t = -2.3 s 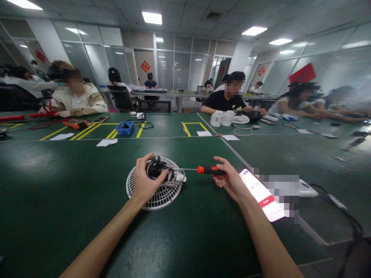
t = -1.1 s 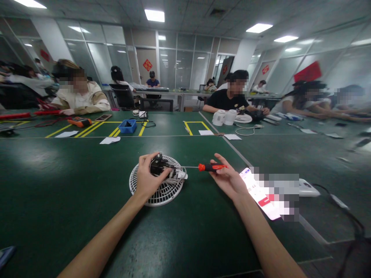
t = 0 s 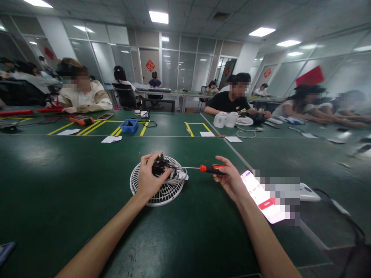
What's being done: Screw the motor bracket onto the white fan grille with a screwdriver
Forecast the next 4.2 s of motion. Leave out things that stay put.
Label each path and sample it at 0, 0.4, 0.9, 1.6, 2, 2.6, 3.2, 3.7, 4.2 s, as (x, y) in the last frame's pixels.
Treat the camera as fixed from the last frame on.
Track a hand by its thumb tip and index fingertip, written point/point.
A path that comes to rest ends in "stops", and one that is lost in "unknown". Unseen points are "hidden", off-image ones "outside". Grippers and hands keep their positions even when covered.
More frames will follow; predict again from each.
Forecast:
red and black screwdriver: (205, 168) (205, 168) (205, 169) (204, 169) (205, 167) (207, 170) (205, 169) (209, 168) (213, 176)
right hand: (217, 167)/(217, 157) (217, 175)/(218, 157) (217, 165)/(215, 158) (214, 169)/(216, 165) (218, 174)/(221, 164) (219, 179)/(225, 170) (216, 165)/(217, 167) (221, 161)/(222, 163) (206, 155)/(210, 156)

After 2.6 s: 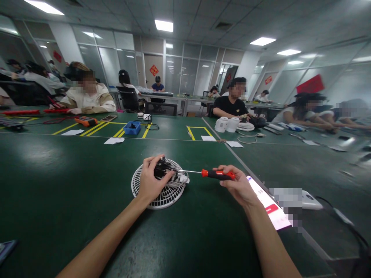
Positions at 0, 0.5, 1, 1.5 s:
red and black screwdriver: (208, 174) (206, 173) (210, 172) (214, 180)
right hand: (220, 183)/(226, 174) (217, 170)/(218, 171) (222, 166)/(223, 168) (207, 159)/(211, 160)

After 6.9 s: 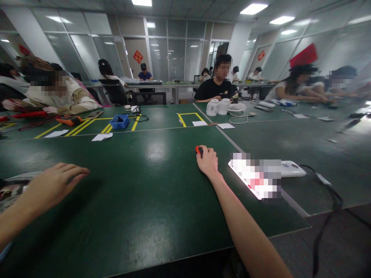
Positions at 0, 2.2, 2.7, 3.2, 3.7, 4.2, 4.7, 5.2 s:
white fan grille with black motor: (15, 189) hidden (126, 162) (140, 158) (150, 156) (153, 156) stops
red and black screwdriver: (199, 151) (205, 161) stops
right hand: (199, 154)/(199, 148) (162, 173)/(165, 164) (164, 173)/(165, 166) (168, 174)/(163, 173) (168, 176)/(161, 177) (167, 174)/(162, 172) (166, 178)/(166, 172) (169, 178)/(167, 174)

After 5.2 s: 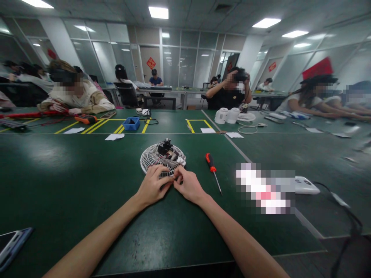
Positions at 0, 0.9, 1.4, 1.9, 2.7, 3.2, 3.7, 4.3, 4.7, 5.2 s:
red and black screwdriver: (213, 169) (213, 169) (213, 169) (213, 169) (207, 159) (209, 162) (201, 166) (191, 164) (194, 161) (194, 161)
left hand: (169, 182)/(172, 180) (168, 180)/(169, 178) (166, 179)/(167, 179) (166, 180)/(167, 179) (165, 178)/(165, 178) (166, 177)/(166, 176) (164, 176)/(164, 175) (162, 173)/(162, 173) (159, 170)/(159, 170) (157, 170)/(160, 170)
right hand: (176, 183)/(174, 179) (174, 181)/(170, 171) (173, 181)/(168, 170) (173, 181)/(168, 171) (202, 163)/(208, 152) (208, 165)/(215, 153) (199, 159)/(202, 151) (195, 161)/(203, 146) (201, 159)/(209, 148) (201, 159)/(209, 151)

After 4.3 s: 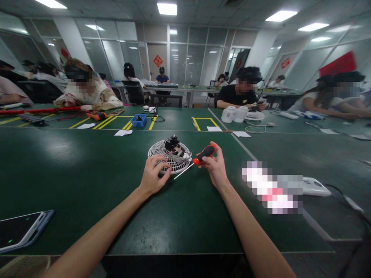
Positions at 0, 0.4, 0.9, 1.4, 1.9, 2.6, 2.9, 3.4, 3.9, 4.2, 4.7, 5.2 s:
red and black screwdriver: (198, 161) (201, 158) (201, 157) (199, 158) (199, 158) (194, 154) (190, 155) (179, 161) (176, 165) (175, 167) (187, 157) (198, 158)
left hand: (169, 168)/(169, 168) (166, 165)/(166, 164) (165, 165)/(168, 165) (166, 166)/(169, 166) (166, 166)/(169, 166) (161, 162)/(163, 163) (156, 159)/(158, 160) (145, 156)/(149, 158) (142, 155)/(147, 159) (143, 153)/(147, 159) (157, 146)/(158, 152) (170, 142)/(168, 150)
right hand: (202, 157)/(210, 143) (208, 155)/(216, 145) (208, 156)/(216, 149) (207, 156)/(214, 150) (207, 156)/(214, 149) (207, 153)/(210, 145) (203, 151)/(206, 152) (189, 168)/(196, 160) (186, 166)/(191, 172) (184, 172)/(188, 171) (195, 161)/(197, 163) (199, 161)/(203, 162)

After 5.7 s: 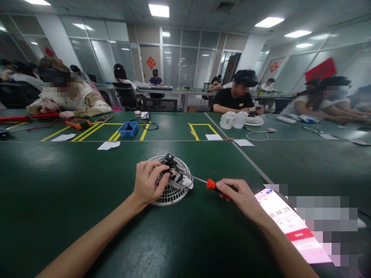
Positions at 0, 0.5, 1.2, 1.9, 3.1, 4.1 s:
left hand: (166, 175)/(169, 168) (173, 173)/(172, 168) stops
right hand: (215, 183)/(216, 195) (215, 182)/(222, 198) (214, 182)/(217, 195) (216, 184)/(219, 191) (213, 188)/(219, 195) (212, 193)/(219, 189)

